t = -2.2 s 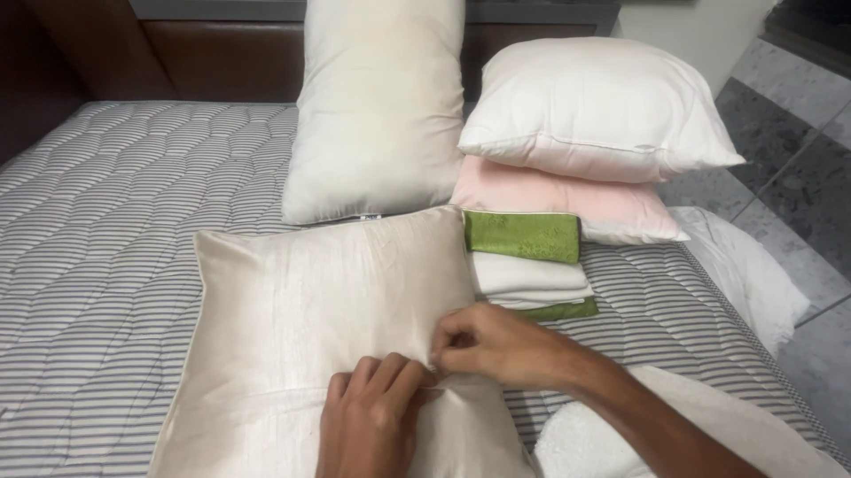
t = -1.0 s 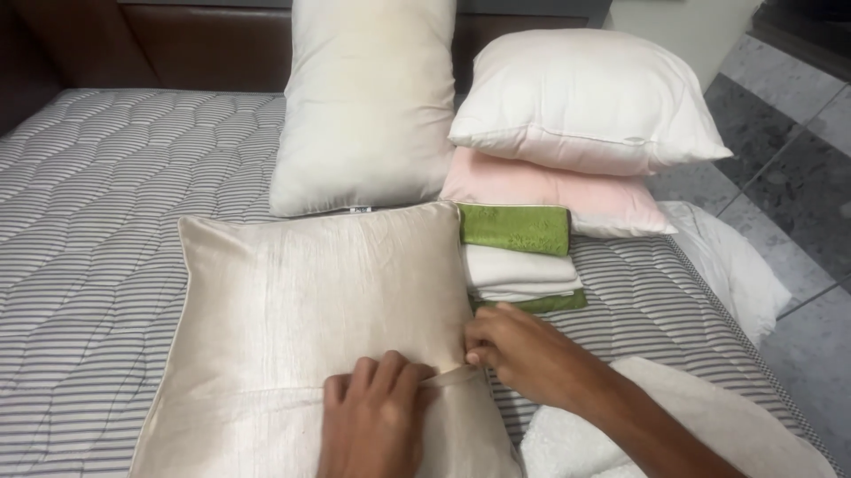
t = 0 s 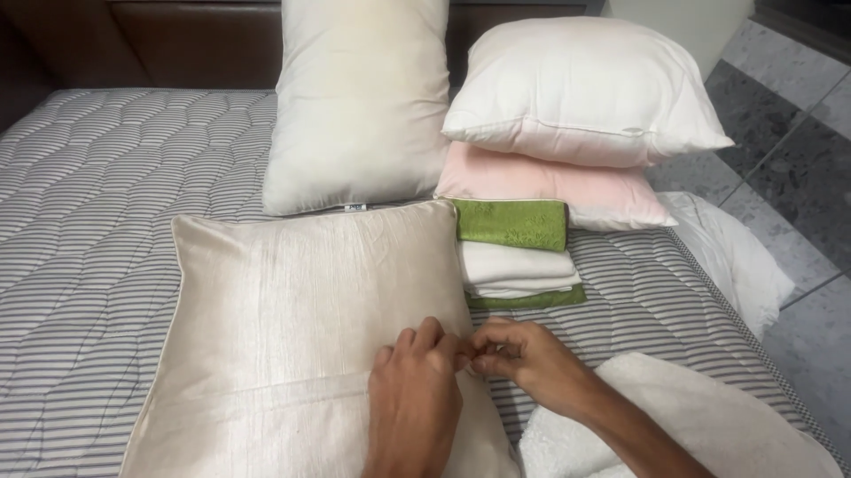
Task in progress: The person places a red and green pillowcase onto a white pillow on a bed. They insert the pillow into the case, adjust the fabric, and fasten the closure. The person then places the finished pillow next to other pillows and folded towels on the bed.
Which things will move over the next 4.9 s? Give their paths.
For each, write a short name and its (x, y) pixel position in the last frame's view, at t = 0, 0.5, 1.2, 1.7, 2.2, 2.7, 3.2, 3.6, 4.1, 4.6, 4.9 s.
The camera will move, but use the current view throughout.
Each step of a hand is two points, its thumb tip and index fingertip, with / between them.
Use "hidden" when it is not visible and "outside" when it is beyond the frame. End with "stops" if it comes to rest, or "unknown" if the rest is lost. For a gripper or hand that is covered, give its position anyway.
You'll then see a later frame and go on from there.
red and green cushion with cream satin back: (319, 362) (318, 367) (318, 373) (306, 372) (294, 364) (304, 344) (289, 345) (282, 356) (287, 348) stops
left hand: (446, 362)/(457, 354) (444, 364)/(437, 358) (174, 388)/(146, 392) (162, 394)/(154, 390) (143, 396)/(130, 360) (251, 359)/(210, 320) (230, 360)/(181, 325) (224, 363)/(179, 328) (232, 360)/(186, 324) (230, 367)/(187, 328) (210, 348)/(166, 318)
right hand: (474, 369)/(467, 366) (470, 358)/(470, 365) (433, 328)/(461, 280) (435, 327)/(447, 306) (345, 337)/(387, 286) (349, 317)/(377, 270) (330, 312)/(360, 261) (329, 320)/(361, 270) (333, 315)/(365, 265) (341, 321)/(373, 269) (369, 291)/(414, 234)

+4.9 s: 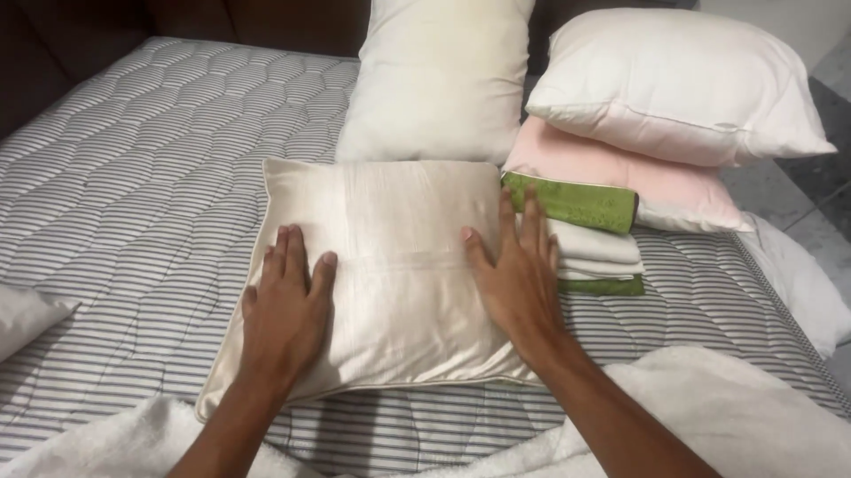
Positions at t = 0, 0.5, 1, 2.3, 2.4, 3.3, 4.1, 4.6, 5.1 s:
red and green cushion with cream satin back: (388, 270) (392, 275) (391, 280) (390, 284) (387, 284) (398, 280) (403, 276) (404, 154) (386, 282)
left hand: (329, 259)/(289, 231) (334, 265)/(293, 233) (335, 273)/(294, 239) (318, 284)/(285, 249) (305, 292)/(275, 264) (267, 296)/(259, 315) (266, 312)/(259, 318) (395, 303)/(391, 275) (205, 302)/(249, 299)
right hand: (467, 232)/(512, 188) (463, 250)/(489, 214) (467, 255)/(492, 219) (479, 262)/(507, 227) (493, 257)/(525, 229) (517, 263)/(510, 282) (494, 261)/(481, 286) (407, 91)/(445, 53) (222, 314)/(223, 285)

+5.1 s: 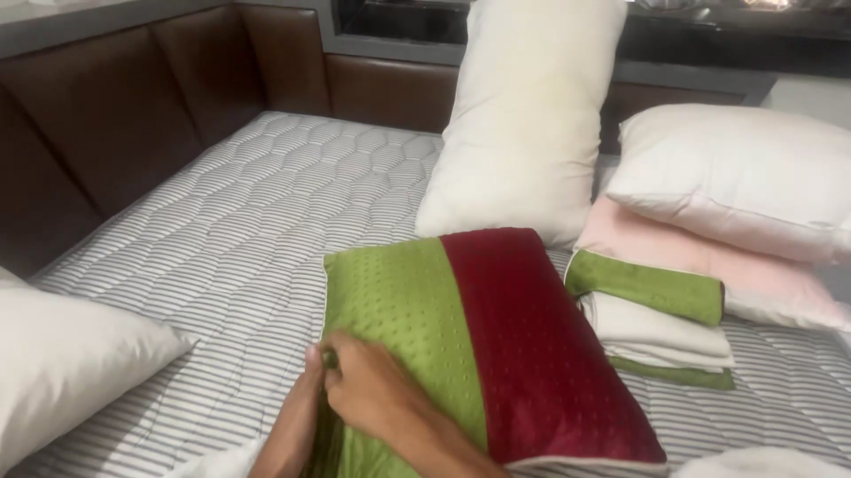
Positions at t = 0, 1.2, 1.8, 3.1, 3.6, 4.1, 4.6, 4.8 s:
red and green cushion with cream satin back: (472, 352) (459, 358) (452, 339) (182, 238) (194, 234) (189, 233) (181, 229) (202, 224)
left hand: (311, 353)/(339, 353) (407, 364)/(368, 323) (325, 360)/(311, 362) (137, 263)/(84, 290) (153, 253)/(114, 251) (156, 264)/(116, 258) (173, 289)/(106, 290) (153, 294)/(77, 295)
right hand: (340, 369)/(339, 342) (500, 349)/(523, 300) (559, 321)/(551, 318) (213, 185)/(244, 163) (158, 218)/(165, 187) (171, 230)/(175, 195) (211, 266)/(197, 215) (223, 277)/(213, 218)

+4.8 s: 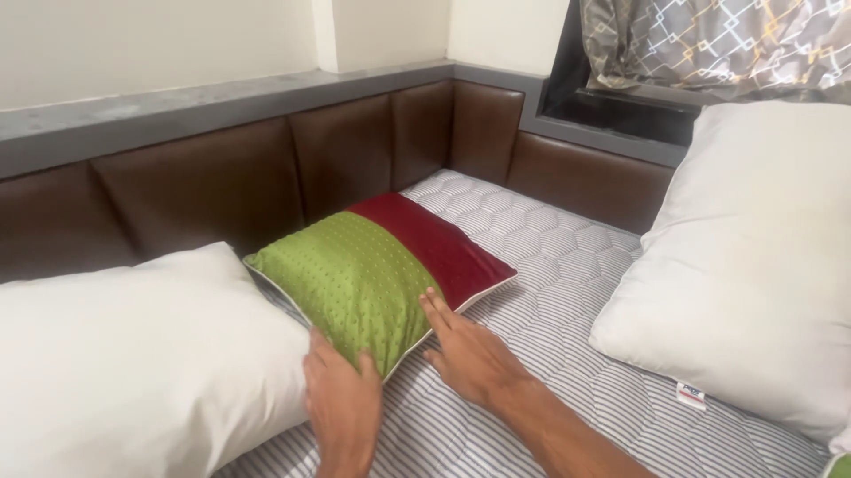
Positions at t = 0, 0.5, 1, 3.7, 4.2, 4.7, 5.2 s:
large white pillow: (120, 372) (120, 372) outside (608, 387) (564, 362) (592, 356) (566, 341)
left hand: (365, 350)/(310, 331) (74, 339)/outside outside unknown
right hand: (428, 355)/(431, 291) (268, 378)/(292, 299) (127, 409)/(180, 333) (753, 182)/(762, 181) (684, 289)/(684, 281) (741, 418)/(753, 392) (686, 397)/(713, 392)

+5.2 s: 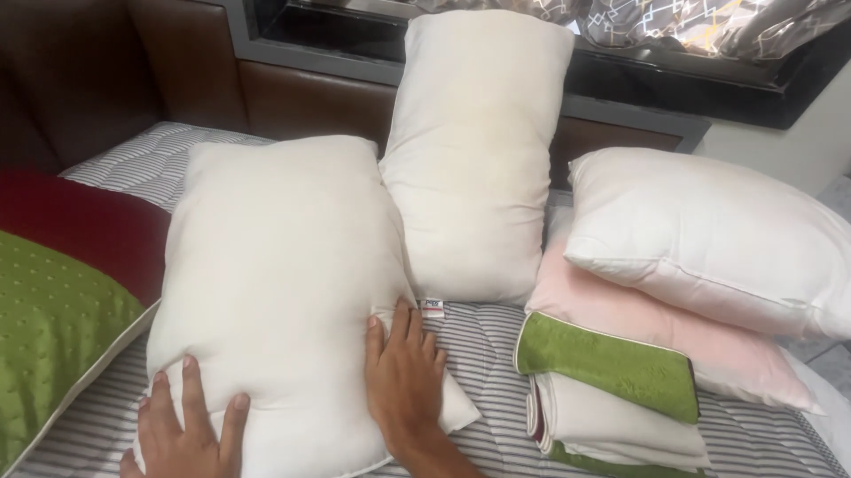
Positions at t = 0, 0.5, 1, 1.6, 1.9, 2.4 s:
large white pillow: (286, 299) (280, 288) (299, 293) (314, 287) stops
off-white pillowcase: (618, 422) (618, 422) (618, 422) (643, 423) (639, 413) (677, 406)
folded green pillowcase: (609, 366) (609, 366) (609, 366) (593, 347) (611, 349) (614, 346)
left hand: (240, 401)/(186, 364) (240, 423)/(220, 388) (265, 382)/(205, 359) (611, 398)/(580, 386) (616, 403)/(568, 410) (653, 383)/(617, 388)
right hand: (373, 324)/(405, 306) (390, 334)/(415, 312) (525, 325)/(533, 285) (686, 407)/(674, 368) (718, 394)/(696, 367) (729, 386)/(703, 360)

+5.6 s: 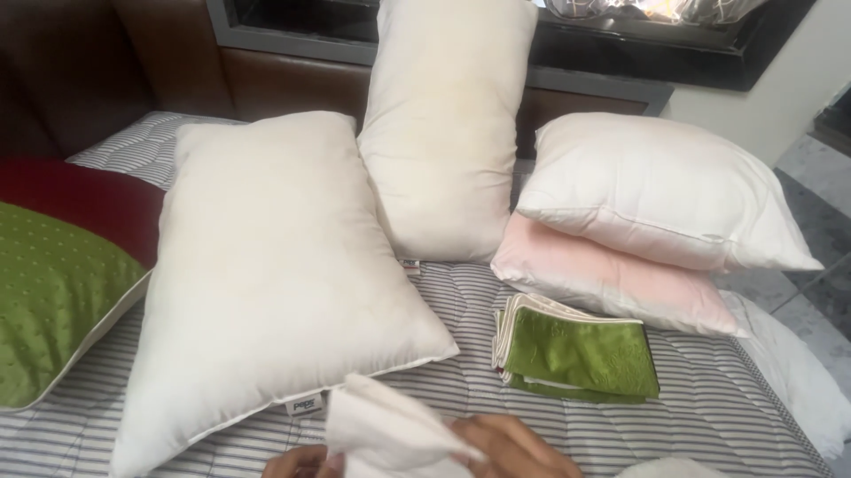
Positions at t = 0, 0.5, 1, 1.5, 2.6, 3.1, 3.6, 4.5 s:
off-white pillowcase: (392, 432) (370, 458) outside outside outside outside (413, 476) outside

